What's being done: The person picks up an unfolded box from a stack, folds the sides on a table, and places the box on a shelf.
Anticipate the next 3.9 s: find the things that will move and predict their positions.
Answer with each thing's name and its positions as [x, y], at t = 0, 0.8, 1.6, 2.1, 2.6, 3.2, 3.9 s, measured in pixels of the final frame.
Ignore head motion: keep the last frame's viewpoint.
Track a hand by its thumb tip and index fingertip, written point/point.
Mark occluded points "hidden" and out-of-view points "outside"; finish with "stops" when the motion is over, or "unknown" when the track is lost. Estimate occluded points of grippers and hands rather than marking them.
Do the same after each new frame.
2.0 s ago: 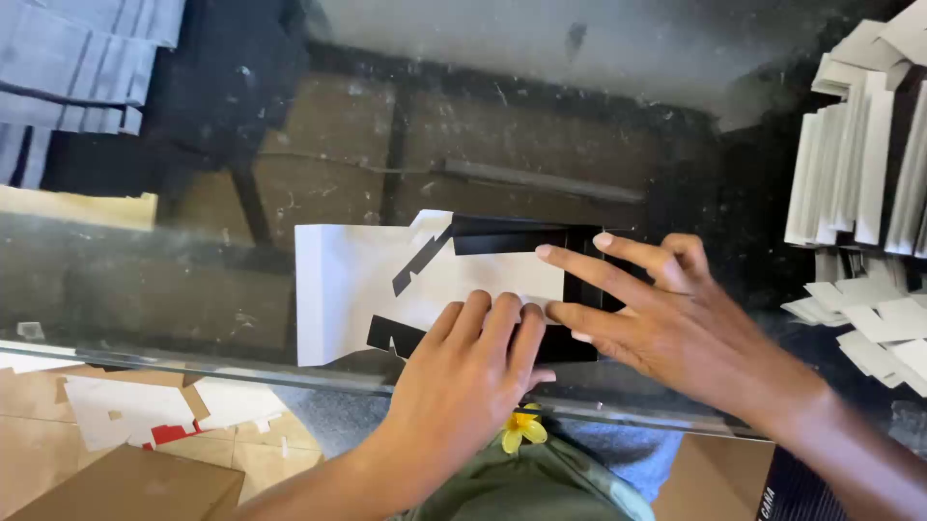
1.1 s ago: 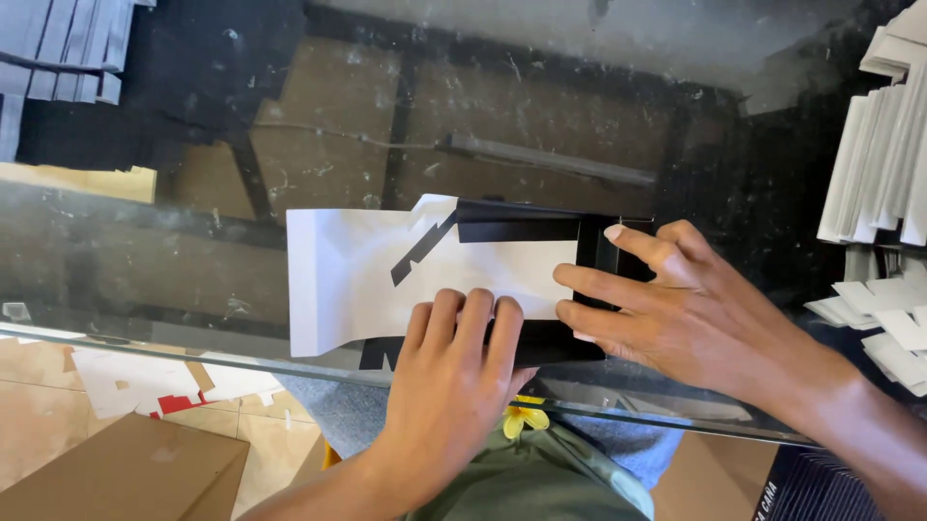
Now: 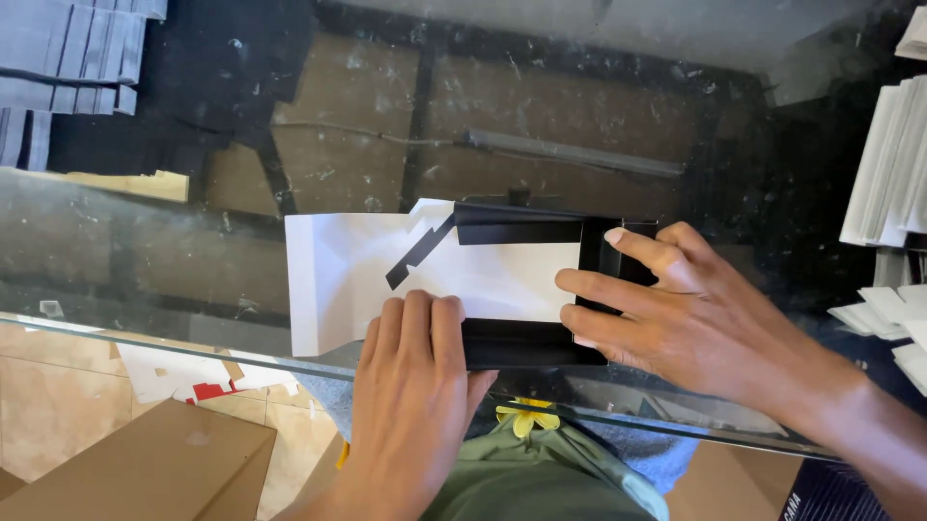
left hand: [477, 371]/[451, 332] [518, 379]/[527, 328] [585, 362]/[558, 321] [534, 339]/[546, 348] [555, 347]/[572, 353] [551, 340]/[558, 351] [585, 326]/[569, 328]
right hand: [584, 328]/[577, 318] [575, 334]/[581, 322] [581, 347]/[613, 332] [590, 345]/[594, 322] [585, 339]/[585, 320] [590, 335]/[574, 298] [594, 340]/[599, 239]

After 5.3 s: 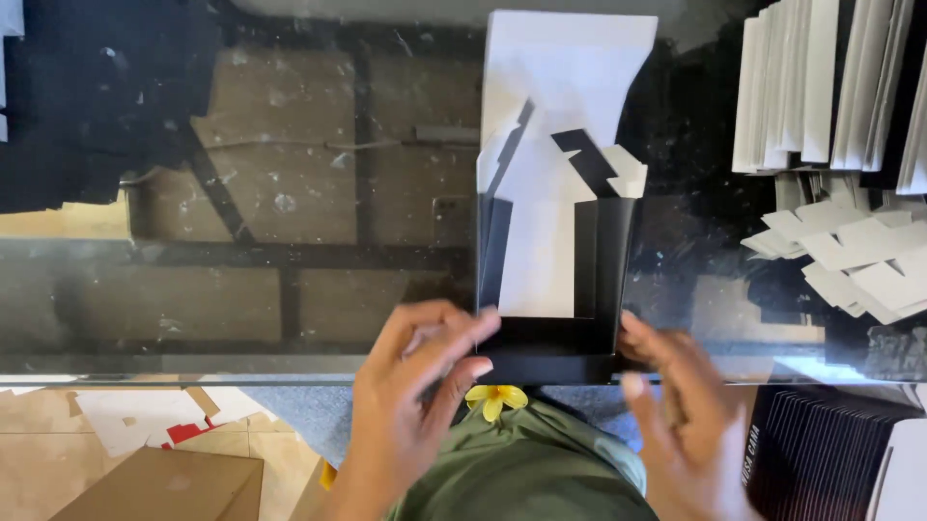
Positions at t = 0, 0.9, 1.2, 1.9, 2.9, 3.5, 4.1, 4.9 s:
black and white cardboard box: [552, 260] [547, 255] [537, 254] [503, 243] [500, 237] stops
left hand: [482, 360]/[486, 314] [485, 375]/[464, 337] [499, 362]/[494, 320] [499, 337]/[460, 265] [418, 215]/[413, 111] [444, 193]/[471, 132] [446, 185]/[450, 138] [446, 169]/[464, 178]
right hand: [622, 378]/[636, 317] [604, 356]/[628, 270] [592, 351]/[621, 236] [558, 201]/[565, 150] [553, 203]/[527, 123] [535, 205]/[517, 136] [527, 209]/[496, 157] [538, 188]/[508, 156]

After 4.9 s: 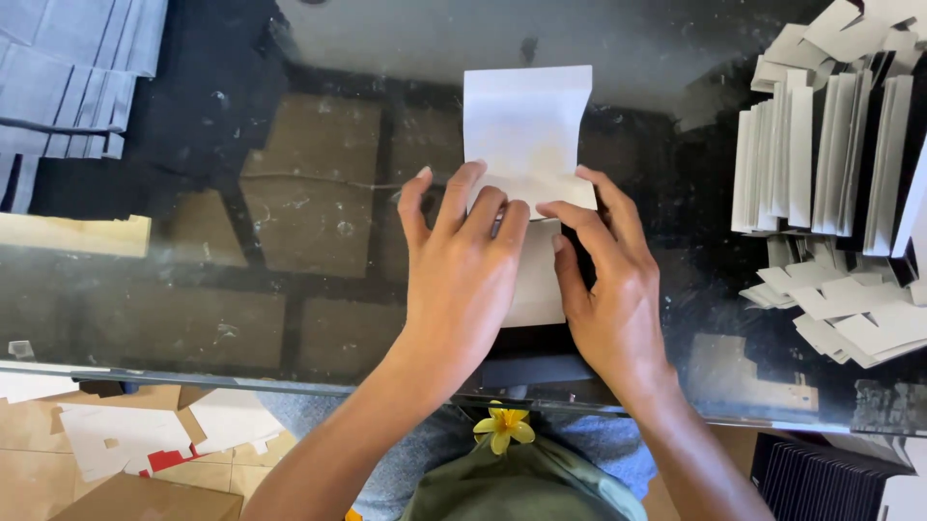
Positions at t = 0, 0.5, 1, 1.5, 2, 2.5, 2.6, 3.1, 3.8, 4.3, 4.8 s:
left hand: [492, 214]/[508, 222] [493, 224]/[521, 212] [473, 199]/[501, 182] [487, 203]/[494, 197] [543, 211]/[606, 202] [447, 114]/[475, 97] [454, 161]/[449, 99] [472, 204]/[489, 187] [475, 190]/[509, 182] [508, 234]/[506, 211] [494, 235]/[532, 205]
right hand: [570, 235]/[547, 208] [552, 230]/[539, 221] [562, 225]/[549, 228] [558, 227]/[544, 229] [562, 236]/[546, 221] [558, 234]/[543, 227] [558, 234]/[543, 227] [555, 236]/[542, 224] [557, 236]/[540, 222] [573, 241]/[575, 246] [603, 248]/[590, 210]

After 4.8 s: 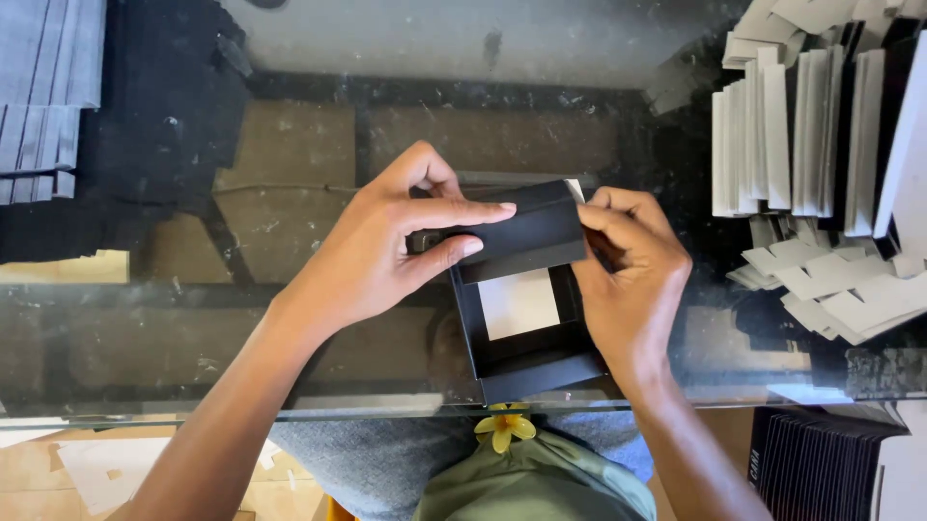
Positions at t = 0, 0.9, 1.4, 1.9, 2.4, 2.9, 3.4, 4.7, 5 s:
black and white cardboard box: [521, 294] [531, 292] [527, 290] [523, 286] [528, 291] [532, 296] [530, 305] [533, 327] [535, 333]
left hand: [473, 241]/[508, 208] [474, 237]/[502, 196] [470, 216]/[502, 184] [471, 218]/[504, 182] [485, 225]/[504, 202] [480, 235]/[504, 209] [481, 239]/[503, 224] [482, 276]/[496, 242] [479, 263]/[487, 202]
right hand: [586, 243]/[568, 206] [588, 248]/[578, 210] [575, 247]/[559, 203] [553, 254]/[518, 200] [556, 268]/[538, 243] [584, 294]/[590, 314] [570, 256]/[571, 194] [541, 263]/[530, 219] [543, 266]/[532, 224]

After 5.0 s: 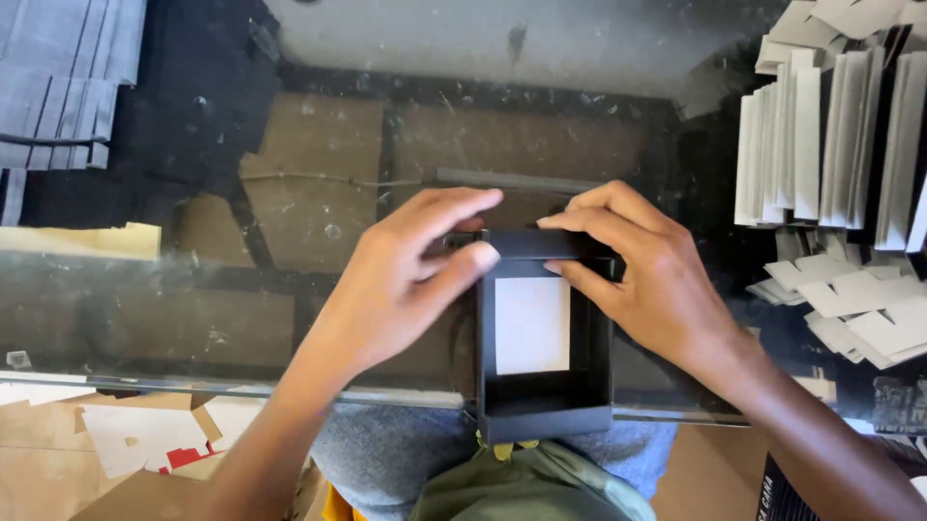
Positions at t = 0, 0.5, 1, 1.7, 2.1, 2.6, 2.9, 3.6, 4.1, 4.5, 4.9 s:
black and white cardboard box: [539, 330] [533, 325] [535, 339] [528, 348] [532, 333] [531, 326] stops
left hand: [486, 255]/[499, 194] [514, 260]/[536, 218] [494, 274]/[514, 245] [505, 271]/[522, 245] [508, 259]/[519, 227] [499, 257]/[512, 227] [490, 248]/[503, 219] [511, 256]/[503, 221] [455, 236]/[487, 237] [488, 251]/[488, 233] [497, 248]/[507, 226]
right hand: [553, 264]/[544, 221] [560, 257]/[550, 226] [622, 274]/[574, 230] [609, 278]/[577, 255] [622, 243]/[587, 232] [612, 254]/[586, 226] [615, 257]/[580, 211] [571, 255]/[555, 216] [596, 258]/[564, 197] [581, 229]/[555, 218] [595, 237]/[549, 217]

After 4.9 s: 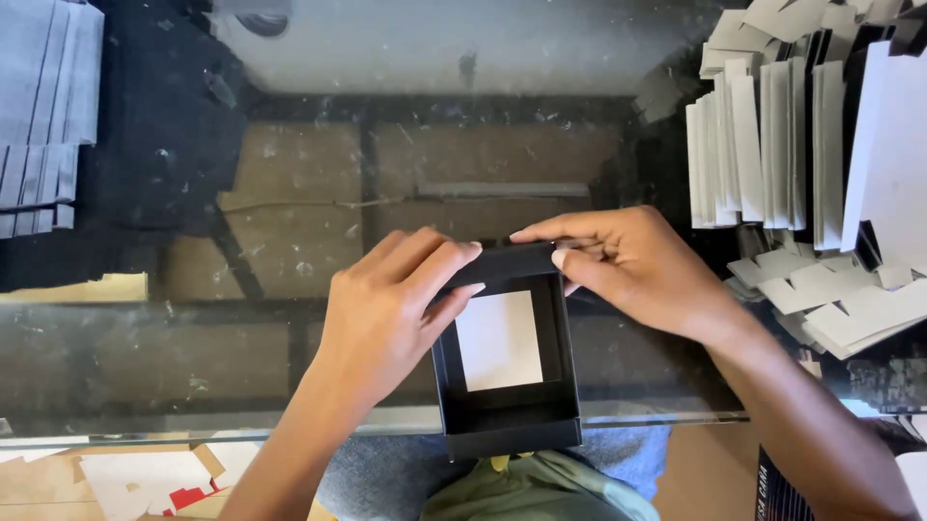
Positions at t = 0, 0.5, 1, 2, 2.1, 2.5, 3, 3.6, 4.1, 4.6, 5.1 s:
black and white cardboard box: [501, 344] [503, 344] [509, 353] [504, 344] [504, 343] [511, 344] [512, 341] [484, 354] [481, 374] [482, 361] [479, 355]
left hand: [464, 276]/[470, 255] [496, 291]/[499, 251] [481, 277]/[503, 254] [473, 272]/[506, 253] [496, 280]/[505, 257] [482, 272]/[512, 258] [493, 279]/[513, 254] [458, 287]/[487, 273] [459, 300]/[491, 298] [460, 291]/[489, 283] [460, 285]/[472, 258]
right hand: [558, 256]/[513, 240] [554, 248]/[514, 233] [556, 247]/[520, 250] [519, 268]/[499, 227] [517, 271]/[502, 226] [537, 291]/[516, 201] [549, 288]/[515, 229] [545, 317]/[525, 239] [557, 309]/[508, 266] [555, 289]/[514, 247] [566, 267]/[528, 236]

